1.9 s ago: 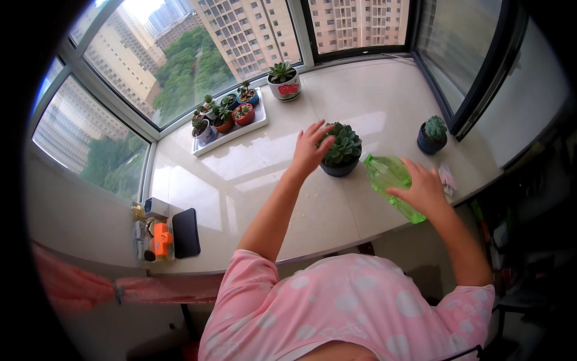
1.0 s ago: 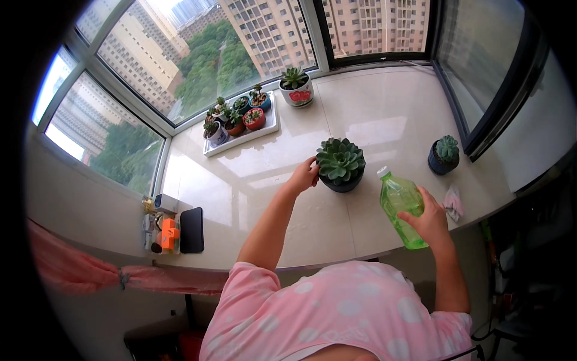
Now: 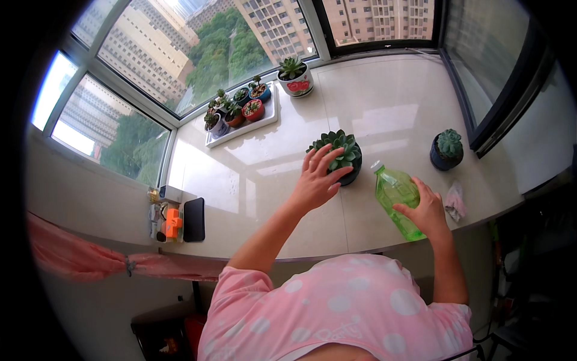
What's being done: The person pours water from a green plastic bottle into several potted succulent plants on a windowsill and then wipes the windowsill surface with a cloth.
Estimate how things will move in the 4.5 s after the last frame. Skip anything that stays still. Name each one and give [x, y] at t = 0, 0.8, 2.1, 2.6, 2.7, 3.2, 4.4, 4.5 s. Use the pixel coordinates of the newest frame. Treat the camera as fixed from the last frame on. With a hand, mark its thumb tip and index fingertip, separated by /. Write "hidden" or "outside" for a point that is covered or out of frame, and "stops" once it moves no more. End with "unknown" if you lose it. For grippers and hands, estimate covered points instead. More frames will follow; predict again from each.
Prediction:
green plastic bottle: [399, 201] [407, 205] [388, 208] [397, 207] [395, 204] [387, 189] [383, 196] [384, 196]
left hand: [337, 183]/[346, 167] [339, 175]/[350, 164] [336, 170]/[351, 160] [336, 168]/[351, 157] [337, 168]/[351, 156] [341, 167]/[353, 155] stops
right hand: [396, 207]/[416, 178] [401, 211]/[422, 183] [383, 209]/[404, 182] [395, 210]/[413, 181] [394, 206]/[412, 177] [387, 196]/[403, 163] [387, 203]/[399, 166] [387, 203]/[399, 167]

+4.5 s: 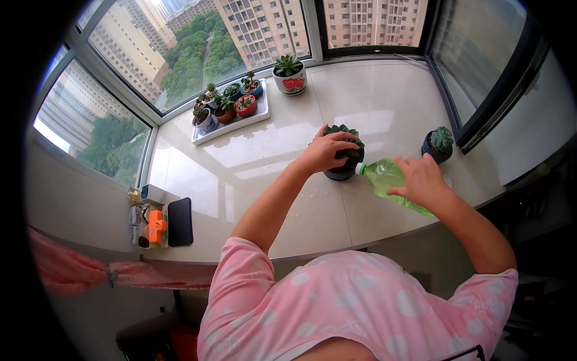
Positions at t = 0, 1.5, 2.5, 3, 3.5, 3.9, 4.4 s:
green plastic bottle: [394, 184] [407, 177] [398, 177] [397, 164] stops
large succulent in dark pot: [342, 153] hidden [341, 153] [336, 154] [338, 154] [340, 152] [326, 138]
right hand: [391, 194]/[401, 160] [405, 185]/[413, 150] [394, 191]/[408, 156] [388, 175]/[407, 156] [394, 191]/[409, 176] [359, 180]/[367, 170] [336, 156]/[343, 148]

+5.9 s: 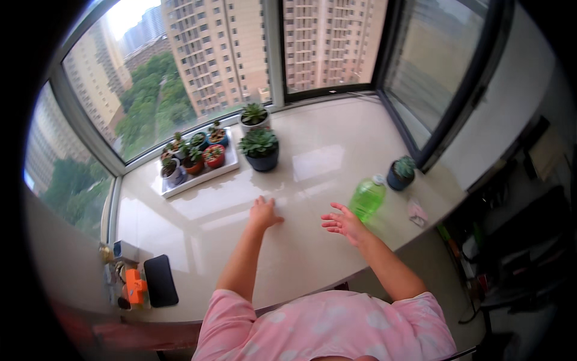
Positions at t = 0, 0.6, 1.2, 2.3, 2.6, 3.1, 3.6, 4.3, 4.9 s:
small pale succulent in dark pot: [401, 172] [401, 172] [399, 172] [363, 139] [323, 141] [298, 195] [299, 203] stops
left hand: [282, 220]/[271, 202] [390, 237]/[389, 241] [386, 230]/[384, 228] [357, 222]/[357, 215] [318, 214]/[312, 202] [288, 229]/[278, 214] [297, 232]/[284, 213] [298, 239]/[285, 223] [361, 217]/[334, 197]
right hand: [331, 215]/[332, 205] [407, 211]/[406, 204] [384, 191]/[400, 161] [353, 156]/[367, 119] [315, 159]/[333, 119] [295, 211]/[312, 173] [296, 222]/[311, 187] [306, 223]/[319, 191] [363, 224]/[373, 190]

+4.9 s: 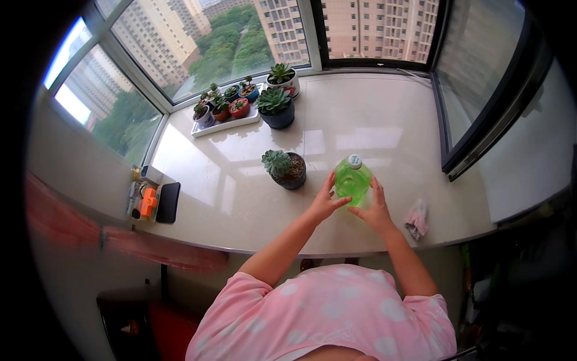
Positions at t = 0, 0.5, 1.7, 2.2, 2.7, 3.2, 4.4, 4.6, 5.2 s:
green plastic bottle: [352, 180] [350, 177] [339, 195] [342, 196] [347, 191] [346, 185] [334, 205] [324, 209] [308, 219]
left hand: [351, 200]/[334, 170] [346, 188]/[343, 183] unknown
right hand: [352, 209]/[374, 175] [351, 188]/[363, 155] [343, 198]/[331, 163] [345, 200]/[332, 165] [349, 193]/[339, 158] [348, 187]/[338, 152] [336, 207]/[330, 171] [327, 211]/[323, 175] unknown

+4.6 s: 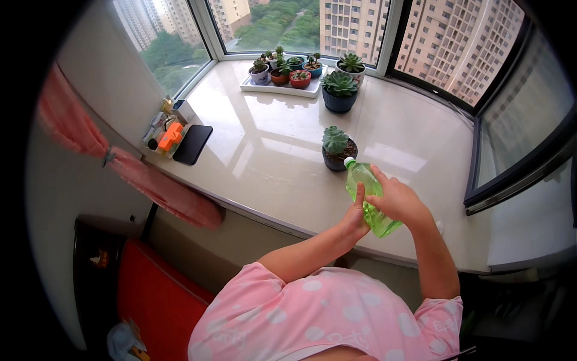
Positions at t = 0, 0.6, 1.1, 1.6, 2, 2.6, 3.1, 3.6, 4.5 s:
green plastic bottle: [371, 197] [355, 203] [357, 211] [358, 210] [364, 205] [383, 184] [387, 180] [391, 185] [395, 192]
left hand: [356, 184]/[377, 187] [343, 187]/[365, 196] [348, 193]/[373, 208] [348, 191]/[372, 204] [356, 188]/[377, 200] [370, 172]/[386, 177] [371, 170]/[386, 171] [376, 176]/[391, 175] [380, 183]/[393, 178]

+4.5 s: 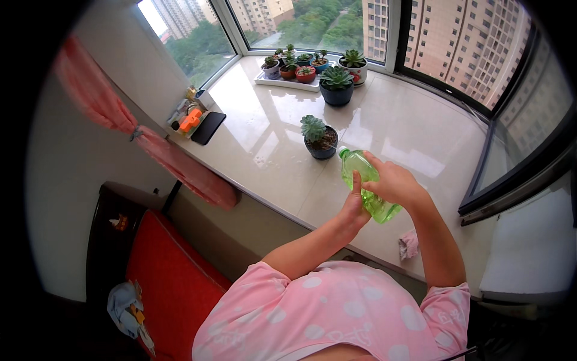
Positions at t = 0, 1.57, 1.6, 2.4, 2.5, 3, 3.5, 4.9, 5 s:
green plastic bottle: [369, 184] [376, 189] [375, 189] [366, 188] [366, 188] [368, 184] [391, 185] [405, 187] [405, 187]
left hand: [352, 173]/[375, 172] [359, 173]/[384, 174] [359, 174]/[384, 174] [350, 176]/[374, 173] [351, 175]/[374, 173] [358, 172]/[375, 173] [395, 193]/[384, 172] [311, 151]/[310, 144] [315, 152]/[314, 145]
right hand: [367, 187]/[367, 153] [375, 191]/[379, 155] [375, 191]/[379, 155] [365, 192]/[368, 156] [365, 191]/[368, 156] [369, 191]/[376, 156] [387, 204]/[410, 175] [330, 159]/[337, 157] [332, 159]/[339, 157]

